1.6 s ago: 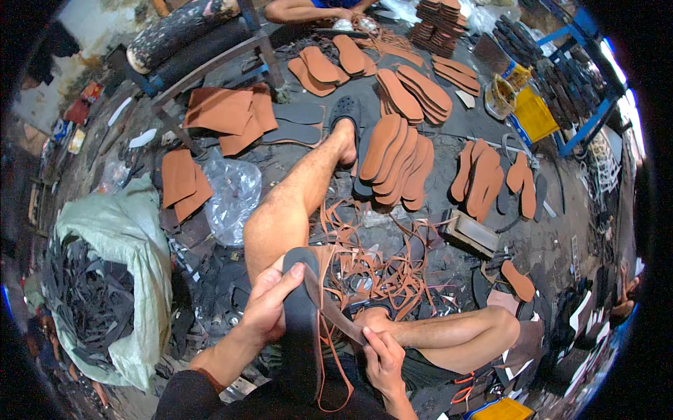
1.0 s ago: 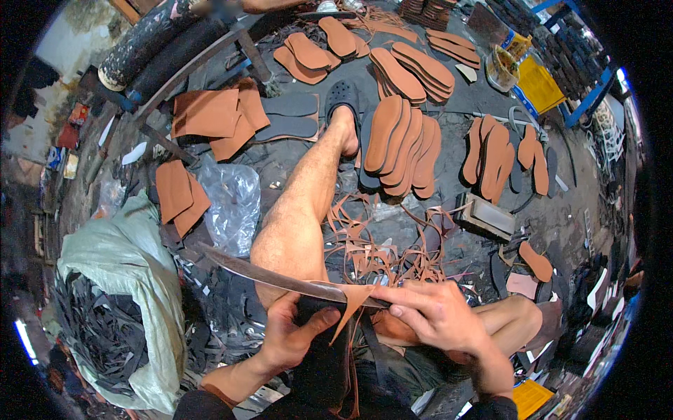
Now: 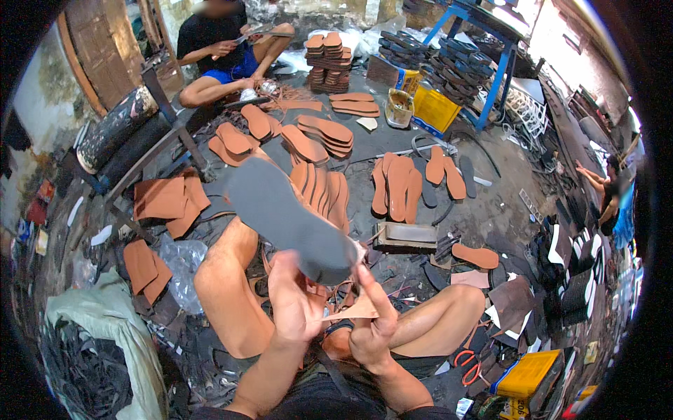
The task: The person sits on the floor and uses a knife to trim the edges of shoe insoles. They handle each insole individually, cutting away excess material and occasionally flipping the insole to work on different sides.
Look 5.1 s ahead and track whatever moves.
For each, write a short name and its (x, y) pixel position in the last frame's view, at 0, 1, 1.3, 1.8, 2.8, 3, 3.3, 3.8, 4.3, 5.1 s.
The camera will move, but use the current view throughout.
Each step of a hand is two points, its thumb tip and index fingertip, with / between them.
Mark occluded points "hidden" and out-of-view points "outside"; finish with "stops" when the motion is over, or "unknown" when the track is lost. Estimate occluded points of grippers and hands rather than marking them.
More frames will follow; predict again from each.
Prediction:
long curved knife: (355, 262) (275, 296) (255, 224) (225, 274) (274, 302) (260, 302) (309, 283) (328, 283) (293, 291) (412, 288)
black and brown insole: (289, 220) (258, 283) (273, 281) (276, 345) (286, 361) (294, 366) (283, 356) (278, 277) (263, 299) (303, 291)
left hand: (280, 253)/(306, 236) (273, 325)/(271, 300) (287, 319)/(281, 294) (251, 322)/(250, 302) (282, 326)/(287, 313) (296, 333)/(299, 315) (258, 322)/(286, 304) (286, 276)/(287, 263) (287, 314)/(278, 287) (282, 282)/(273, 271)
right hand: (354, 298)/(363, 264) (315, 329)/(307, 309) (292, 280)/(288, 259) (296, 312)/(285, 296) (346, 319)/(331, 288) (324, 308)/(305, 279) (352, 308)/(348, 308) (362, 347)/(381, 312) (337, 329)/(352, 288) (352, 352)/(353, 339)

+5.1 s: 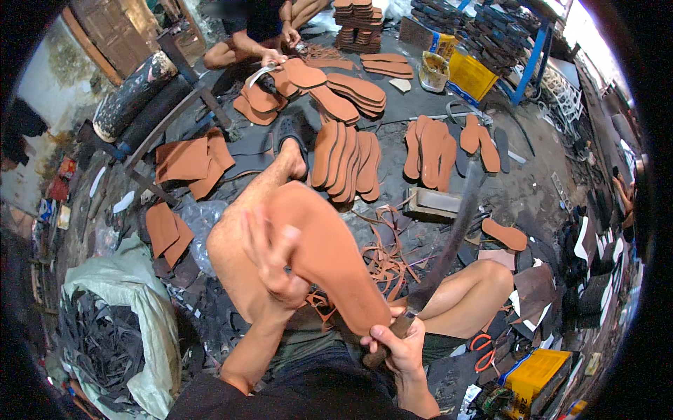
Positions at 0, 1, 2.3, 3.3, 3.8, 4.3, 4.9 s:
long curved knife: (444, 262) (453, 215) (478, 125) (407, 308) (370, 307) (322, 277) (298, 253)
black and brown insole: (328, 257) (432, 147) stops
black and brown insole: hidden hidden hidden (290, 234) (296, 251) (289, 266) (293, 267)
black and brown insole with untrimmed edges: hidden hidden hidden (338, 192) (340, 210) (336, 239) (338, 246)
brown rectangular sole sheet: (162, 229) (162, 229) (173, 220) (189, 220) stops
left hand: (306, 248)/(296, 235) (195, 244)/(182, 229) (154, 242)/(147, 229) (284, 223)/(278, 208) (291, 240)/(286, 227) (293, 262)/(279, 241) (296, 268)/(282, 244)
right hand: (375, 327)/(377, 313) (435, 216)/(437, 213) (452, 152)/(461, 148) (418, 343)/(418, 325) (396, 349)/(399, 332) (366, 322)/(364, 307) (338, 292)/(335, 272)

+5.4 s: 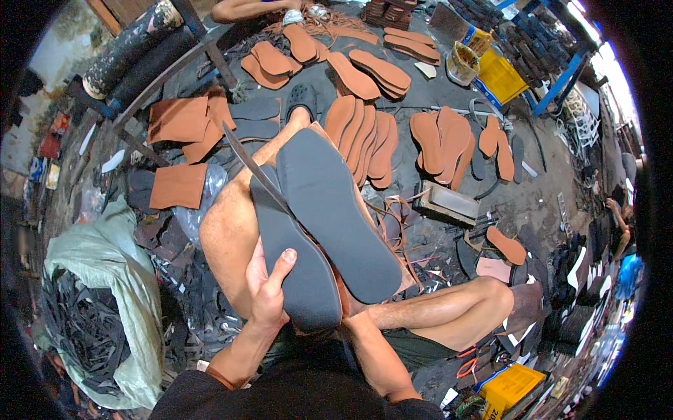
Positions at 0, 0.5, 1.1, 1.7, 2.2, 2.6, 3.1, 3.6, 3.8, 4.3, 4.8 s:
long curved knife: (279, 199) (270, 157) (409, 222) (384, 250) (328, 277) (314, 290) (256, 271) (375, 186) (392, 264) (344, 286) (287, 175)
black and brown insole: (294, 257) (305, 267) (328, 294) (336, 296) (271, 328) (268, 323) (268, 328) (288, 208) (310, 199) (290, 229) (291, 240)
black and brown insole with untrimmed edges: (339, 215) (359, 214) (351, 223) stops
left hand: (293, 251)/(282, 222) (305, 275)/(292, 244) (344, 300)/(345, 274) (347, 343)/(328, 291) (260, 261)/(276, 259) (266, 272)/(280, 265) (296, 296)/(302, 281) (302, 270)/(299, 216) (331, 234)/(328, 202) (309, 265)/(299, 230) (309, 282)/(294, 240)
right hand: (318, 266)/(318, 244) (301, 227)/(299, 195) (372, 271)/(384, 252) (343, 300)/(356, 282) (373, 322)/(370, 303) (370, 321)/(362, 304) (333, 273)/(312, 256) (394, 297)/(389, 264) (397, 304)/(410, 271) (390, 331)/(387, 314) (331, 234)/(330, 204)

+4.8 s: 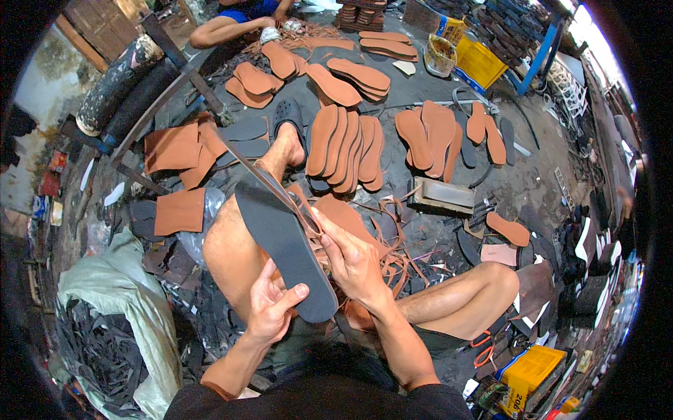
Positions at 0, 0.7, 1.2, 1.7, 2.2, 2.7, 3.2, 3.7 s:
long curved knife: (273, 189) (346, 323) (281, 265) (242, 275) (253, 297) (421, 206) (431, 226) (446, 207)
black and brown insole: (286, 250) (275, 316) (280, 315) (278, 319) (307, 326) (237, 274) (301, 234) (336, 151)
left hand: (306, 287)/(290, 249) (248, 278)/(262, 267) (270, 285)/(279, 275) (289, 306)/(291, 284) (316, 318)/(318, 294) (239, 228)/(249, 229) (271, 190)/(290, 165) (342, 243)/(343, 226)
right hand: (322, 239)/(317, 211) (383, 342)/(374, 327) (355, 294)/(337, 268) (329, 275)/(296, 253) (342, 265)/(314, 260) (369, 299)/(372, 292) (358, 302)/(357, 287) (398, 234)/(405, 225)

